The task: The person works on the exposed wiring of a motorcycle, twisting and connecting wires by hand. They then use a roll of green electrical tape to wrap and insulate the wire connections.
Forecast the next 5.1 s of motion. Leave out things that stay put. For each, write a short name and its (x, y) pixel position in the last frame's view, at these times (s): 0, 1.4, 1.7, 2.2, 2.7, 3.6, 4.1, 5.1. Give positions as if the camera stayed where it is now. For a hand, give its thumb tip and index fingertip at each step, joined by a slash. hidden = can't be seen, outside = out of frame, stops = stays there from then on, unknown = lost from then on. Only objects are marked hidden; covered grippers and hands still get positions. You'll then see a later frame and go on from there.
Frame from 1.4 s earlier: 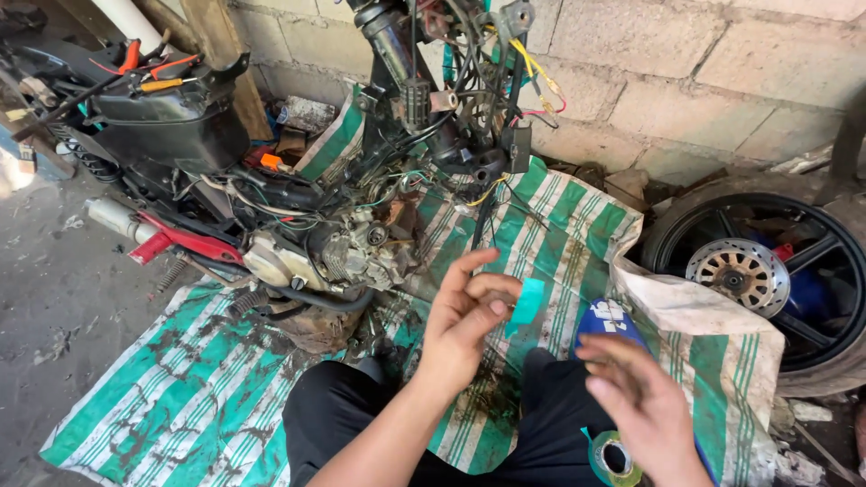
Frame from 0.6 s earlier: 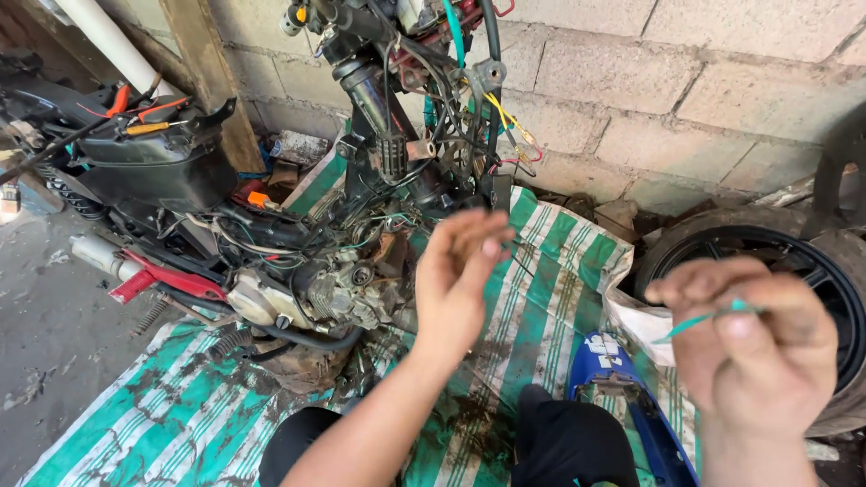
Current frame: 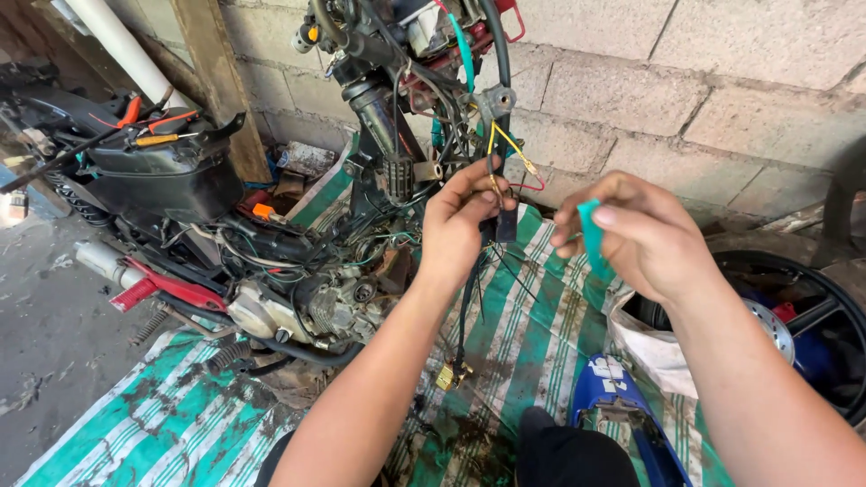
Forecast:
strip of green electrical tape: (594, 237) (511, 178) (514, 178) (520, 180) (534, 199) (504, 179) (508, 199) (508, 199)
left hand: (493, 192)/(496, 161) (499, 168)/(504, 165) (502, 172)/(508, 167) (497, 172)/(507, 170) (505, 166)/(511, 169) (502, 187)/(504, 178) (501, 177)/(504, 180) (472, 151)/(494, 173)
right hand: (596, 218)/(588, 217) (519, 179)/(520, 138) (523, 177)/(518, 144) (528, 177)/(520, 157) (521, 185)/(520, 157) (515, 189)/(531, 171) (513, 215)/(514, 194) (510, 182)/(510, 181)

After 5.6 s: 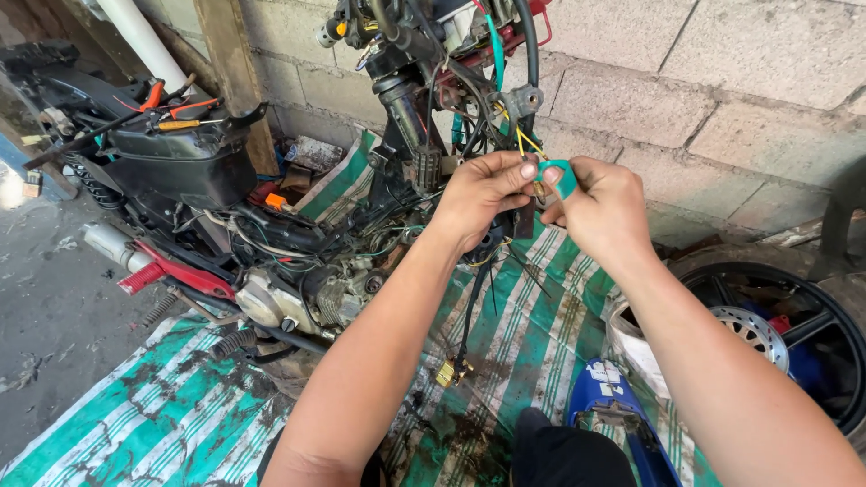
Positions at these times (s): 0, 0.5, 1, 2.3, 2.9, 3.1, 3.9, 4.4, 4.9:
strip of green electrical tape: (558, 173) (556, 167) (543, 169) (514, 204) (535, 182) (546, 179) (546, 181) (551, 163) (533, 180)
left hand: (534, 166)/(535, 161) (531, 169)/(530, 158) (529, 174)/(535, 156) (525, 167)/(516, 184) (521, 162)/(522, 171) (520, 159)/(526, 169) (524, 180)/(523, 174) (533, 174)/(537, 158) (527, 171)/(527, 157)
right hand: (548, 173)/(543, 195) (541, 170)/(538, 188) (527, 184)/(540, 196) (530, 207)/(537, 186) (542, 183)/(540, 188) (550, 178)/(545, 186) (543, 174)/(545, 186) (526, 178)/(536, 189) (528, 185)/(541, 182)

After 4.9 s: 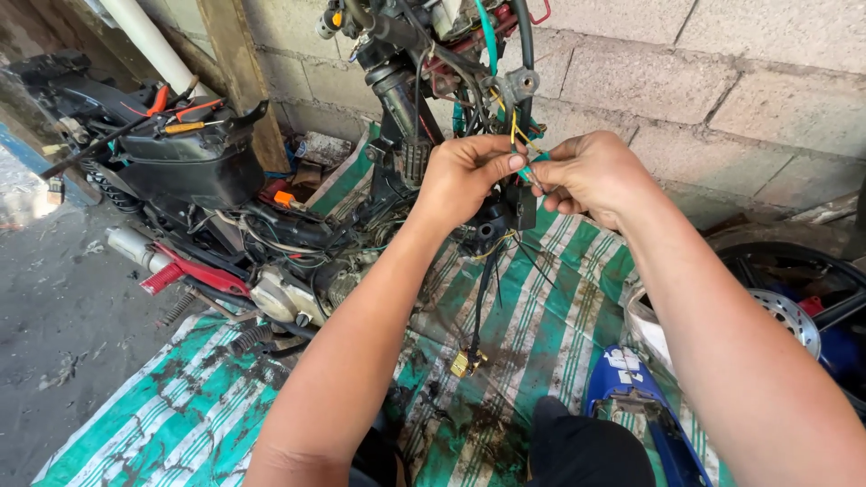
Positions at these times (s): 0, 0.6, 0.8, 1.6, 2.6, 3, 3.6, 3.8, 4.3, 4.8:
strip of green electrical tape: (530, 168) (508, 190) (501, 197) (543, 161) (529, 164) (522, 172) (514, 180) (520, 182) (523, 176) (530, 164)
left hand: (523, 159)/(523, 145) (512, 160)/(512, 160) (509, 161)/(505, 163) (511, 159)/(516, 154) (536, 178)/(531, 163) (523, 174)/(522, 161) (517, 161)/(512, 156) (517, 157)/(509, 154) (522, 165)/(516, 161) (526, 172)/(513, 159)
right hand: (526, 173)/(541, 169) (533, 195)/(539, 171) (524, 197)/(525, 180) (531, 168)/(535, 176) (526, 168)/(529, 178) (532, 172)/(538, 171) (518, 194)/(545, 174) (526, 186)/(534, 180) (530, 188)/(535, 194) (542, 164)/(542, 165)

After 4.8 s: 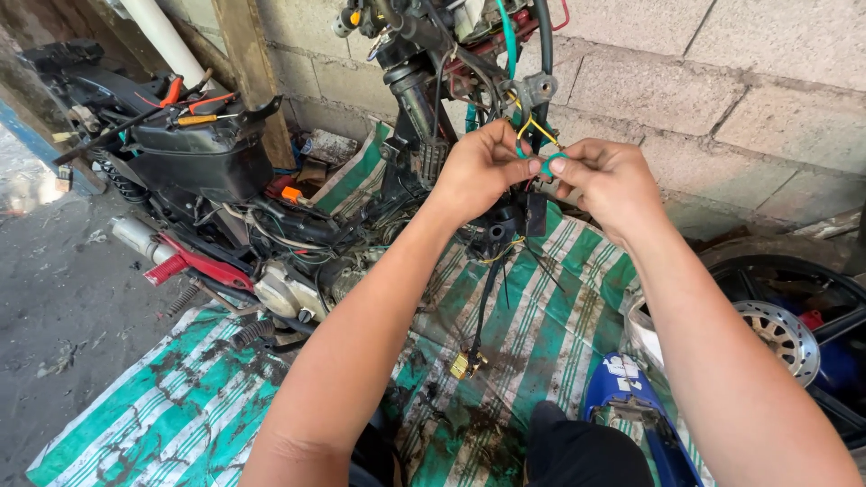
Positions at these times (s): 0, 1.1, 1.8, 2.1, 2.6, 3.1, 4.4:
strip of green electrical tape: (544, 164) (531, 168) (522, 172) (521, 169) (517, 155) (520, 160) (506, 148)
yellow wires with small black module: (525, 130) (528, 134) (518, 122) (518, 121) (521, 123) (519, 122) (507, 116)
left hand: (539, 171)/(527, 158) (543, 174)/(535, 159) (529, 160)/(512, 149) (521, 158)/(512, 152) (534, 172)/(521, 155) (526, 162)/(515, 154) (511, 155)/(519, 163)
right hand: (555, 163)/(556, 165) (537, 169)/(550, 167) (525, 187)/(546, 176) (531, 174)/(533, 178) (543, 165)/(533, 172) (536, 189)/(535, 172) outside

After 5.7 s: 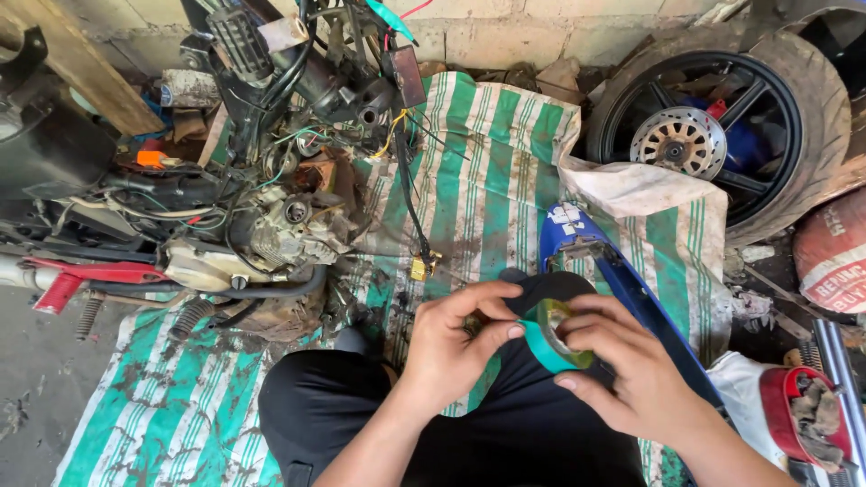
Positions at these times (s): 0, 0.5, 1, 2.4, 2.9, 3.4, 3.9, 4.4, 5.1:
roll of green electrical tape: (556, 335) (592, 306) (571, 315) hidden hidden hidden (599, 414) (599, 414) hidden
strip of green electrical tape: hidden (483, 292) (489, 314) hidden hidden (463, 259) (505, 266) (486, 262) (611, 100)
left hand: (520, 326)/(517, 294) (414, 285)/(392, 273) (425, 313)/(405, 287) (456, 301)/(458, 301) (429, 257)/(416, 255) (442, 249)/(429, 208) (487, 281)/(473, 238) (458, 248)/(423, 194) outside
right hand: (557, 380)/(564, 353) (574, 336)/(592, 311) (565, 333)/(549, 314) (456, 340)/(476, 352) (524, 386)/(526, 382) (577, 388)/(557, 352) (545, 277)/(527, 266) (522, 245)/(515, 246) (604, 46)/(609, 7)

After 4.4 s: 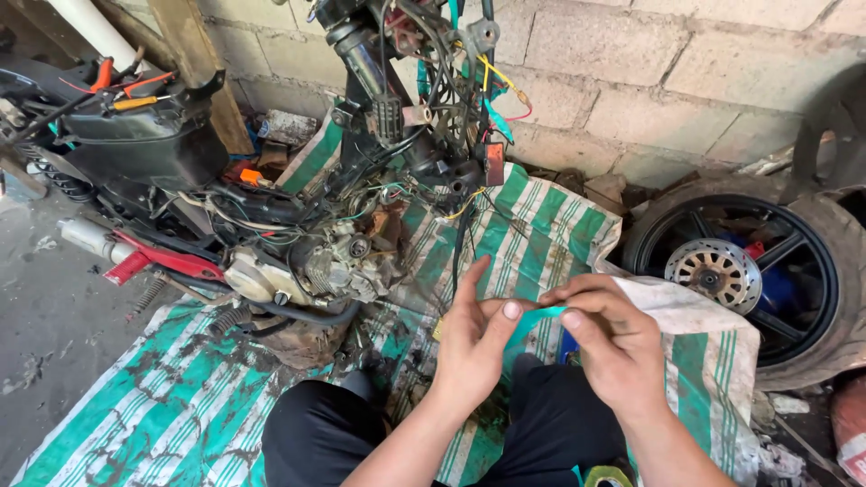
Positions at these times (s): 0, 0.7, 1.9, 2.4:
strip of green electrical tape: (533, 322) (663, 214) (550, 107) (584, 136)
yellow wires with small black module: (487, 73) (471, 80) (480, 80) (487, 74)
left hand: (515, 302)/(488, 254) (520, 101)/(495, 88) (494, 134)/(490, 103) (462, 209)/(458, 194)
right hand: (568, 314)/(561, 314) (662, 174)/(670, 148) (536, 87)/(531, 76) (553, 121)/(554, 75)

